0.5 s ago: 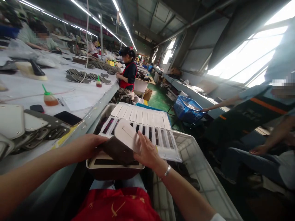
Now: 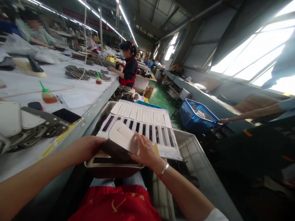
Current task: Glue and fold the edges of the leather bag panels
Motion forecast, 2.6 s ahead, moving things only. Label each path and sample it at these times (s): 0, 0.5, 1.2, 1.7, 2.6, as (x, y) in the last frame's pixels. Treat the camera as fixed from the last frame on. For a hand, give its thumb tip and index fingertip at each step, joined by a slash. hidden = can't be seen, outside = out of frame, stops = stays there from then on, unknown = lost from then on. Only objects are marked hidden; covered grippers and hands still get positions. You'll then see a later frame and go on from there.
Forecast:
white oblong base panel: (125, 138) (119, 146) (121, 147) (115, 158) (115, 159)
brown leather bag body with cream lining: (113, 160) (115, 165) (115, 165) (113, 168) (114, 166)
right hand: (130, 153)/(135, 132) (124, 159)/(125, 136) (128, 155)/(123, 140) (123, 166)/(115, 149) (136, 150)/(134, 146)

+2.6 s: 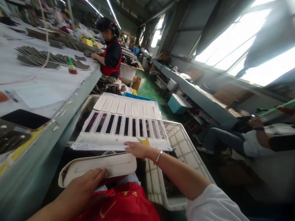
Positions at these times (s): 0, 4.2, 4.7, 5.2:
brown leather bag body with cream lining: (100, 178) hidden hidden (104, 173)

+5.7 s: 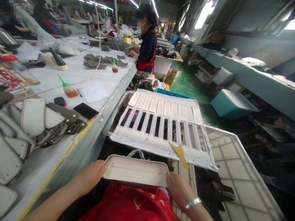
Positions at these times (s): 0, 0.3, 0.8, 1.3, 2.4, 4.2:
brown leather bag body with cream lining: (136, 178) (136, 178) (133, 179) (132, 179) (136, 179) (125, 177)
right hand: (170, 181)/(167, 183) (165, 172)/(169, 184) (170, 177)/(169, 184) (168, 176)/(168, 184) (168, 173)/(168, 181) (169, 176)/(169, 185)

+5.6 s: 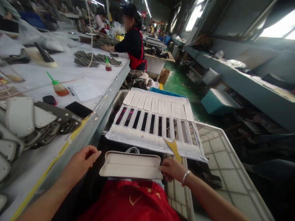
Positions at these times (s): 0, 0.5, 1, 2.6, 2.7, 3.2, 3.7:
left hand: (105, 154)/(103, 157) (112, 159)/(108, 162) unknown
right hand: (156, 167)/(164, 170) (157, 166)/(164, 167) (162, 164)/(162, 156) (152, 162)/(147, 158) (149, 161)/(144, 157) (135, 157)/(132, 156) (118, 157)/(114, 155)

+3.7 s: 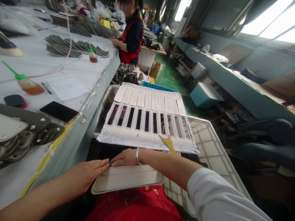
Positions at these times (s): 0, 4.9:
brown leather bag body with cream lining: (128, 183) (129, 190)
right hand: (113, 167)/(109, 164) (102, 195)/(100, 215)

